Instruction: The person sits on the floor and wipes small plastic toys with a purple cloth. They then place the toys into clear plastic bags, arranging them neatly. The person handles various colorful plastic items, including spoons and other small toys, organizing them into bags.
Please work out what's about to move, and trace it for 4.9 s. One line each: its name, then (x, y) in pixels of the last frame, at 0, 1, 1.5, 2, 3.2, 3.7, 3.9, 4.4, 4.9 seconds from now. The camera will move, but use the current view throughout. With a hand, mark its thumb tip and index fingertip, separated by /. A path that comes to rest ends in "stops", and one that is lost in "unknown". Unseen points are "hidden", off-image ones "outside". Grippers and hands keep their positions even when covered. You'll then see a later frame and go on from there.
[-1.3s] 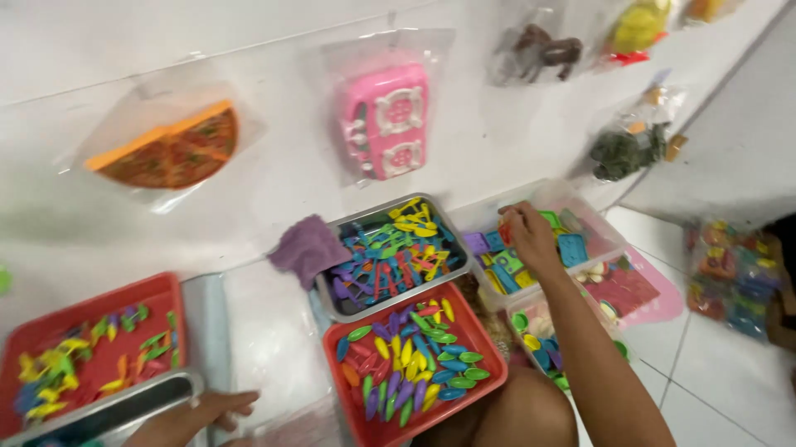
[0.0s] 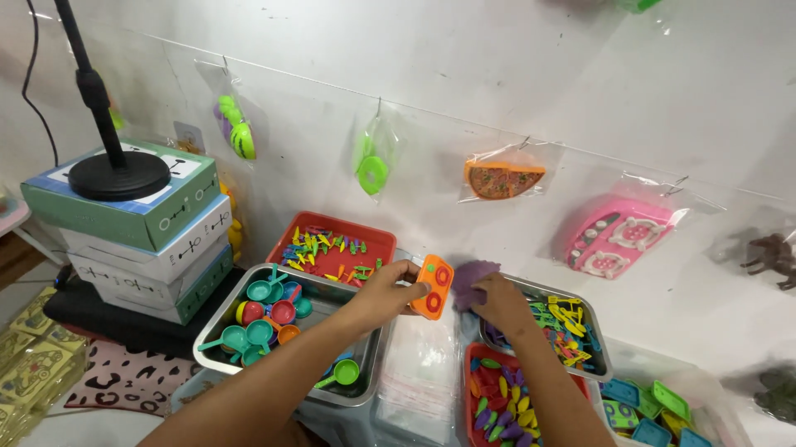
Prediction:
orange toy stove: (433, 287) (476, 299) (466, 316) (482, 313) (467, 320) (461, 310) (471, 307) (464, 294) (470, 324)
purple cloth: (471, 282) (492, 296) (493, 313) (507, 323) (490, 333) (483, 326) (501, 314) (492, 305) (504, 305)
left hand: (429, 286)/(429, 279) (485, 308)/(482, 274) (473, 296)/(486, 297) (480, 294)/(498, 291) (473, 325)/(466, 301) (474, 307)/(469, 295) (477, 299)/(467, 290) (466, 287)/(453, 286) (466, 334)/(465, 317)
right hand: (472, 300)/(473, 288) (494, 301)/(490, 288) (497, 304)/(498, 282) (509, 307)/(501, 292) (479, 328)/(479, 308) (481, 316)/(475, 295) (502, 309)/(489, 302) (500, 307)/(480, 330) (508, 304)/(501, 328)

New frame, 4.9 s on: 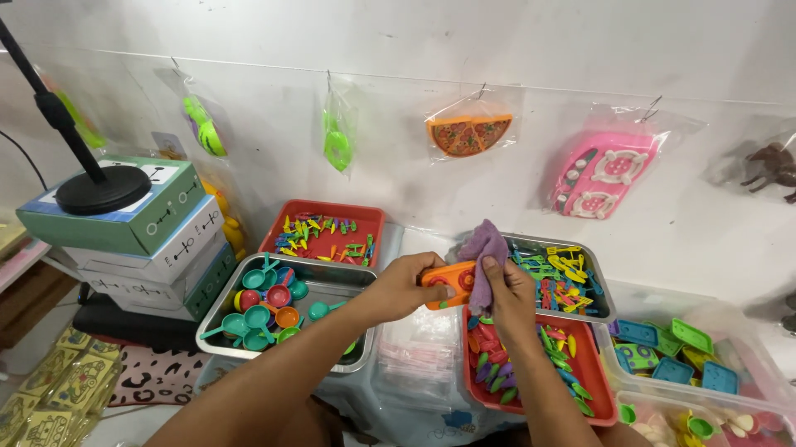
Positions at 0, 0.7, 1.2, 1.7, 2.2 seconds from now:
orange toy stove: (451, 284) (439, 259) (442, 248) (441, 257) (436, 272)
purple cloth: (484, 261) (456, 261) (453, 266) (460, 262) (448, 274)
left hand: (448, 294)/(447, 278) (423, 234)/(447, 237) (428, 231)/(457, 233) (435, 242)/(453, 254) (446, 252)/(451, 270)
right hand: (488, 260)/(485, 283) (455, 281)/(446, 265) (455, 284)/(445, 267) (459, 278)/(456, 256) (455, 284)/(450, 258)

